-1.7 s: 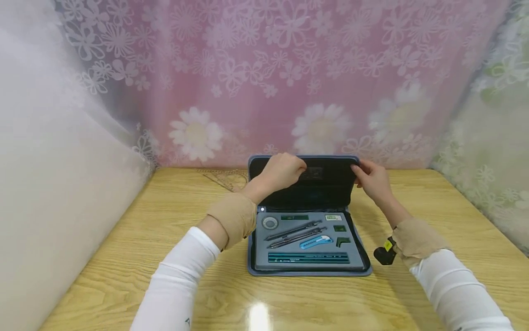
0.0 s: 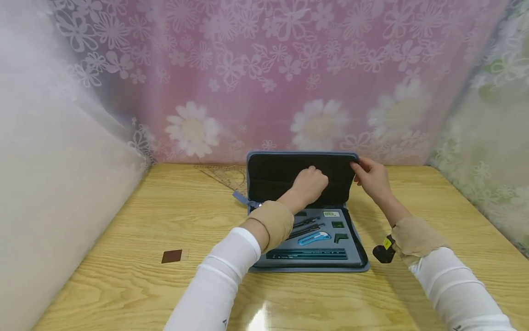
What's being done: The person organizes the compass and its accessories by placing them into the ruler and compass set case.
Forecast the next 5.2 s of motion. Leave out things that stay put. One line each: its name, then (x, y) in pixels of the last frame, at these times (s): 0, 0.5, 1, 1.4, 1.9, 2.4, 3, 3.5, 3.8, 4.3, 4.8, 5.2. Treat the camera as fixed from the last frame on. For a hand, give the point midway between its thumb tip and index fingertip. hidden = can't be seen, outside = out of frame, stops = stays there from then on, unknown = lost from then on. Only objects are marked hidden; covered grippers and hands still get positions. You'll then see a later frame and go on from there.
clear 45-degree set square: (230, 175) (230, 175) (230, 175) (228, 172) (227, 173) (212, 161) (218, 125) (290, 133) (316, 148) (318, 153) (319, 162) (319, 165)
left hand: (325, 185) (291, 162) (235, 174) (246, 189) (238, 184) (217, 159) (214, 119) (275, 134) (297, 151) (302, 159) (307, 166) (308, 170)

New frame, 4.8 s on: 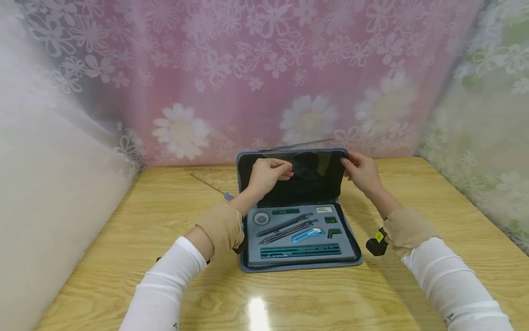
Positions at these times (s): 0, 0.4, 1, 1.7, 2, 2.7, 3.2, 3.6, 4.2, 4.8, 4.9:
clear 45-degree set square: (304, 161) (304, 164) (303, 165) (296, 166) (300, 166) (301, 170) (302, 170) (302, 168) (299, 172) stops
left hand: (296, 164) (297, 168) (286, 155) (276, 160) (292, 162) (302, 163) (301, 163) (302, 158) (300, 168) stops

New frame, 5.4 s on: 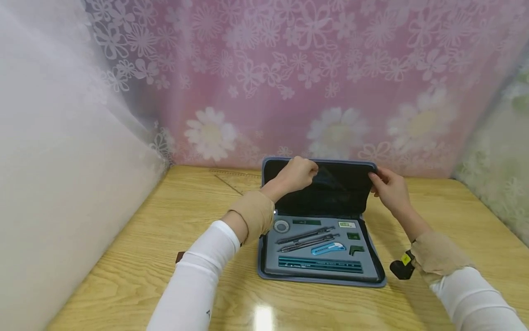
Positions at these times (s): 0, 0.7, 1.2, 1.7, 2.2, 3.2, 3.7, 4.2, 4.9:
long clear 30-60 set square: (240, 181) (240, 181) (240, 181) (240, 181) (239, 180) (229, 185) (212, 161) (220, 116) (324, 150)
left hand: (323, 172) (313, 185) (311, 180) (255, 165) (251, 192) (245, 189) (224, 164) (239, 114) (337, 153)

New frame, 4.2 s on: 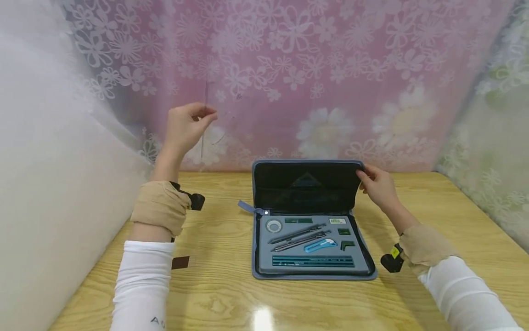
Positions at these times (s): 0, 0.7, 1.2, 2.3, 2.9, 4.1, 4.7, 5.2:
long clear 30-60 set square: (207, 121) (309, 150) (321, 167) (332, 170) (324, 161) (333, 177) (335, 183) (331, 181)
left hand: (226, 118) (323, 152) (328, 165) (339, 170) (332, 162) (331, 177) (333, 183) (329, 179)

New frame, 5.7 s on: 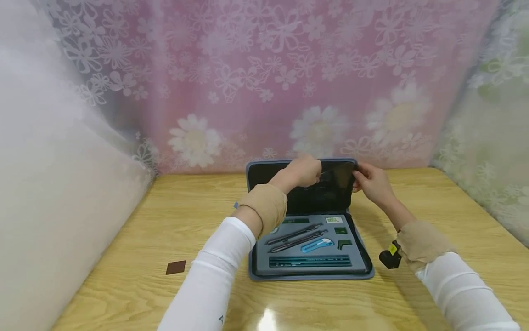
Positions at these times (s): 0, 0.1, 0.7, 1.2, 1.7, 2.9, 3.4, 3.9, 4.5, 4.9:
left hand: (322, 182) (322, 183) (324, 183) (326, 183) (325, 183) (289, 159) (277, 162) (270, 164) stops

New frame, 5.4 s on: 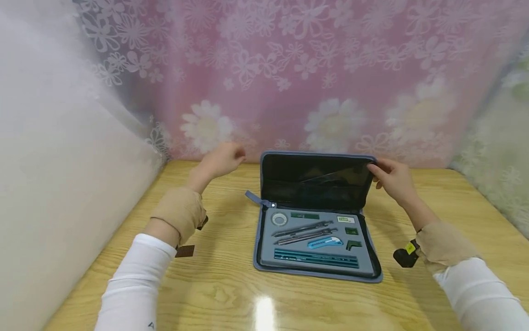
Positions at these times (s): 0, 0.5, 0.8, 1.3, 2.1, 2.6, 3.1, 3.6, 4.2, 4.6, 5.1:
brown sandpaper piece in clear sleeve: (185, 251) (186, 251) (186, 250) (191, 260) (279, 168) (296, 173) (290, 175) (294, 177) (340, 181) (350, 182) hidden
left hand: (252, 160) (194, 245) (195, 254) (197, 261) (283, 175) (299, 176) (290, 182) (299, 180) (341, 186) (349, 187) (348, 188)

